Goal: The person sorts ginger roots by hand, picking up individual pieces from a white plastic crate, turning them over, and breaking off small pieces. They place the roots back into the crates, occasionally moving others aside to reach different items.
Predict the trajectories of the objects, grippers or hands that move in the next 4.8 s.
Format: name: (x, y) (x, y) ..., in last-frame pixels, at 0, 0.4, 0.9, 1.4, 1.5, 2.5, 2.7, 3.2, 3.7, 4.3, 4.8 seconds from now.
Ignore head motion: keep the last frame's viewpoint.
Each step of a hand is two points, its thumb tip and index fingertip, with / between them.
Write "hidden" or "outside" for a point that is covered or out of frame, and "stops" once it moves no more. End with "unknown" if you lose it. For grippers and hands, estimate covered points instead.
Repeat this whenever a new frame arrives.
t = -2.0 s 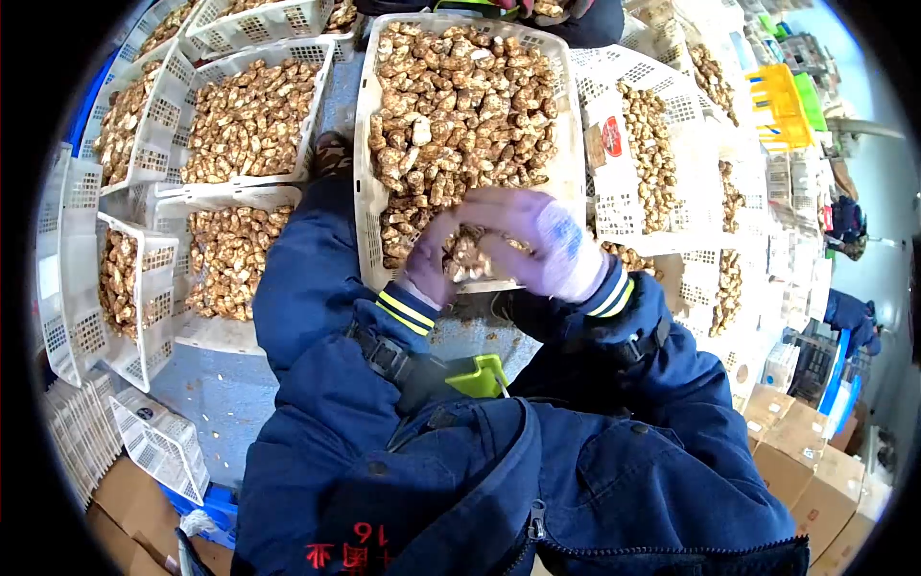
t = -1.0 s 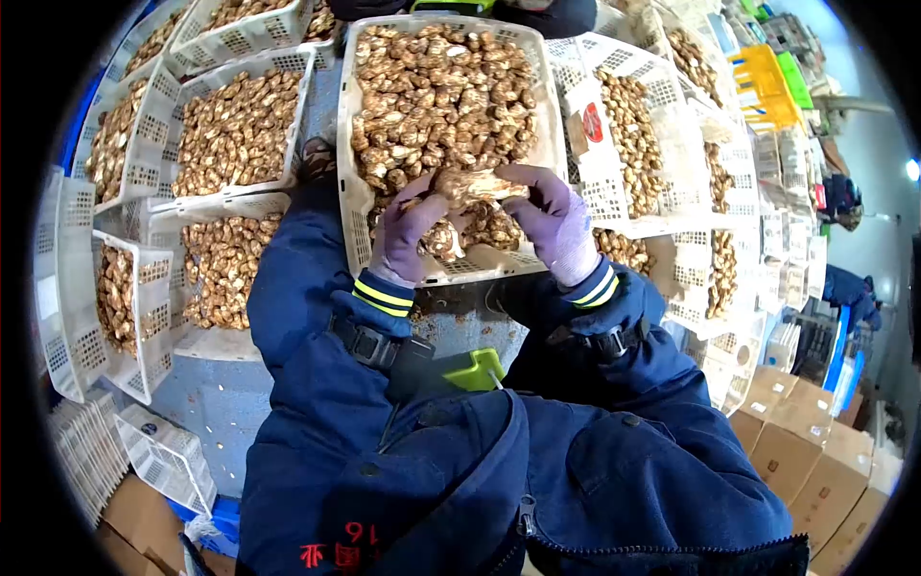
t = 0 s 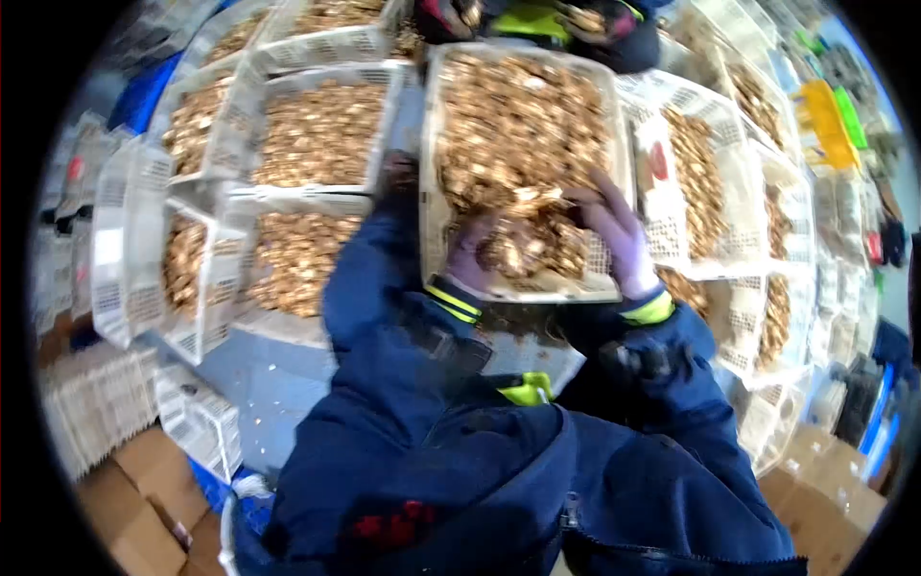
large long ginger root: (518, 202) (180, 88) hidden hidden hidden hidden hidden hidden hidden hidden hidden
handful of ginger roots: (509, 252) (212, 128) (306, 273) (277, 205) (247, 121) hidden hidden hidden hidden hidden hidden
handful of small ginger roots: hidden hidden hidden hidden hidden hidden hidden (517, 225) (492, 242) (484, 242) (495, 247)
left hand: (502, 239)/(506, 214) (189, 120)/(206, 109) (276, 247)/(298, 243) (232, 175)/(248, 173) (199, 118)/(226, 120) (511, 242)/(526, 246) (503, 229)/(517, 234) (492, 211)/(503, 215) (486, 205)/(496, 212) (475, 203)/(490, 211) (486, 219)/(488, 215)
right hand: (594, 211)/(592, 176) (582, 207)/(581, 183) (563, 223)/(559, 203) (556, 236)/(553, 218) (557, 236)/(554, 218) (568, 218)/(566, 209) (526, 187)/(540, 181) (526, 202)/(522, 199) (523, 175)/(524, 159) (498, 161)/(493, 139) (462, 154)/(461, 145)

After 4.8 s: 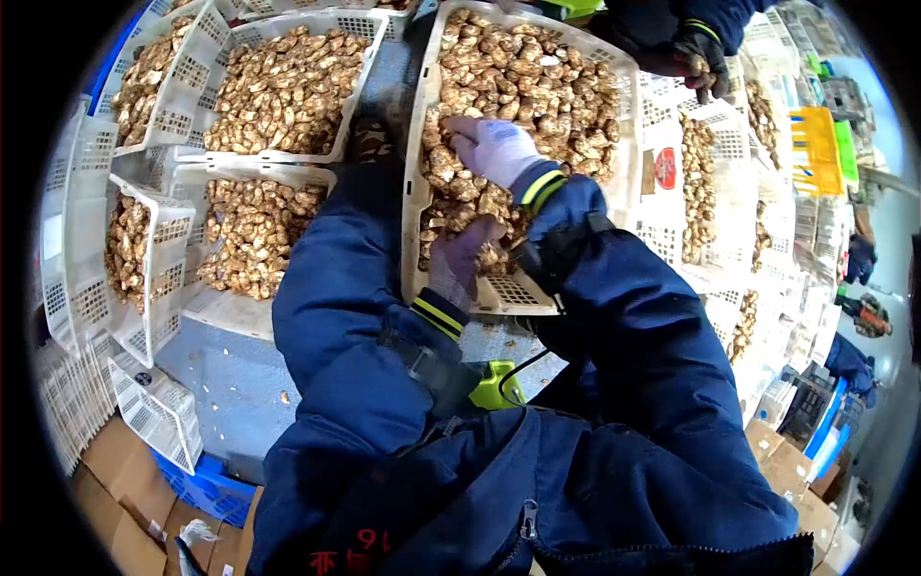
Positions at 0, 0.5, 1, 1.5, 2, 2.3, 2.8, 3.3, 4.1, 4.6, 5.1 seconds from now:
handful of small ginger roots: (489, 255) (480, 253) (488, 255) (479, 247) (493, 242) (496, 241) (495, 244) (496, 242) (482, 243) (492, 235) (503, 246)
left hand: (484, 223)/(482, 214) (478, 216)/(479, 187) (491, 225)/(503, 219) (472, 209)/(486, 189) (478, 214)/(497, 199) (477, 213)/(494, 206) (481, 221)/(496, 207) (477, 218)/(493, 205) (455, 212)/(493, 190) (465, 207)/(501, 174) (495, 261)/(492, 209)
right hand: (460, 137)/(458, 124) (522, 176)/(517, 153) (531, 130)/(522, 97) (545, 159)/(552, 145) (502, 144)/(515, 132) (513, 197)/(519, 187) (507, 150)/(503, 133) (509, 162)/(507, 149) (505, 119)/(498, 97) (547, 191)/(531, 175) (563, 255)/(562, 207)

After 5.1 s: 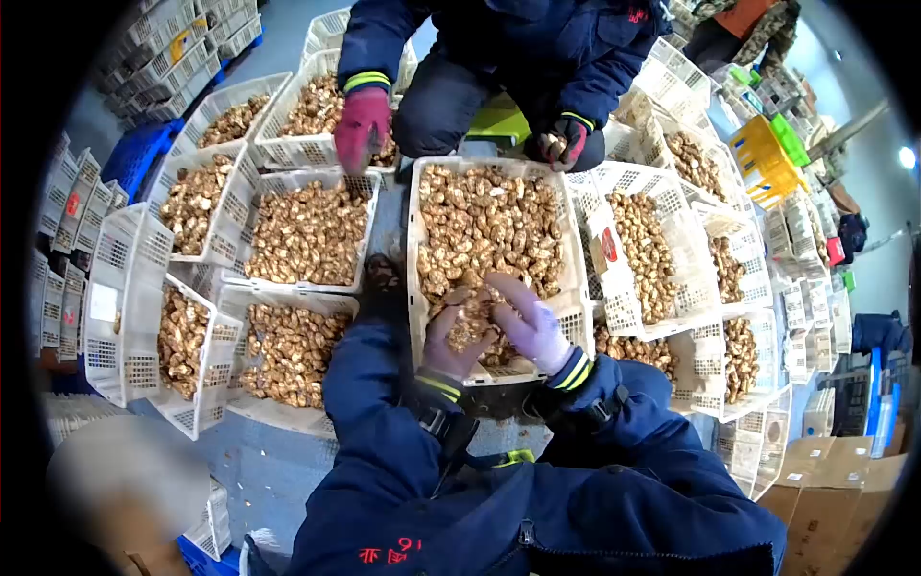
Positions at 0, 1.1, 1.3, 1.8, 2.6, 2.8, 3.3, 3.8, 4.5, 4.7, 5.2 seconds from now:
plump ginger root: hidden hidden hidden hidden hidden hidden (512, 280) (516, 311) (480, 290) (332, 295) hidden
slender ginger root: hidden hidden hidden hidden (482, 343) (483, 344) (478, 329) (478, 332) (477, 336) (380, 330) (475, 338)
left hand: (467, 328)/(462, 298) (477, 316)/(489, 313) (483, 310)/(493, 311) (492, 312)/(500, 305) (493, 311)/(499, 308) (497, 319)/(502, 312) (481, 291)/(497, 304) (515, 324)/(512, 299) (467, 296)/(481, 294) (333, 302)/(369, 274) (482, 302)/(488, 306)
right hand: (504, 311)/(497, 283) (548, 275)/(550, 254) (536, 262)/(546, 253) (521, 249)/(523, 239) (551, 270)/(549, 256) (517, 260)/(519, 239) (528, 285)/(512, 266) (530, 313)/(521, 296) (561, 293)/(554, 271) (555, 298)/(551, 287) (519, 262)/(517, 247)

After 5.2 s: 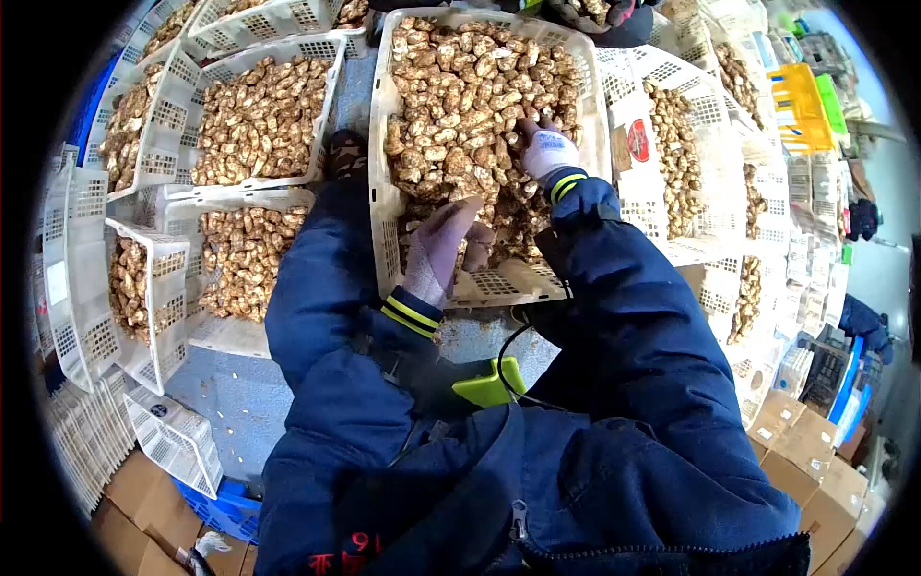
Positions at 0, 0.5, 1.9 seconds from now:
slender ginger root: (460, 255) (481, 263) (331, 247)
small pale ginger root: hidden (490, 204) (223, 217)
left hand: (472, 205)/(481, 208) (479, 204)/(509, 199) (265, 209)/(321, 154)
right hand: (524, 144)/(523, 125) (553, 247)/(521, 234) (540, 157)/(538, 134)

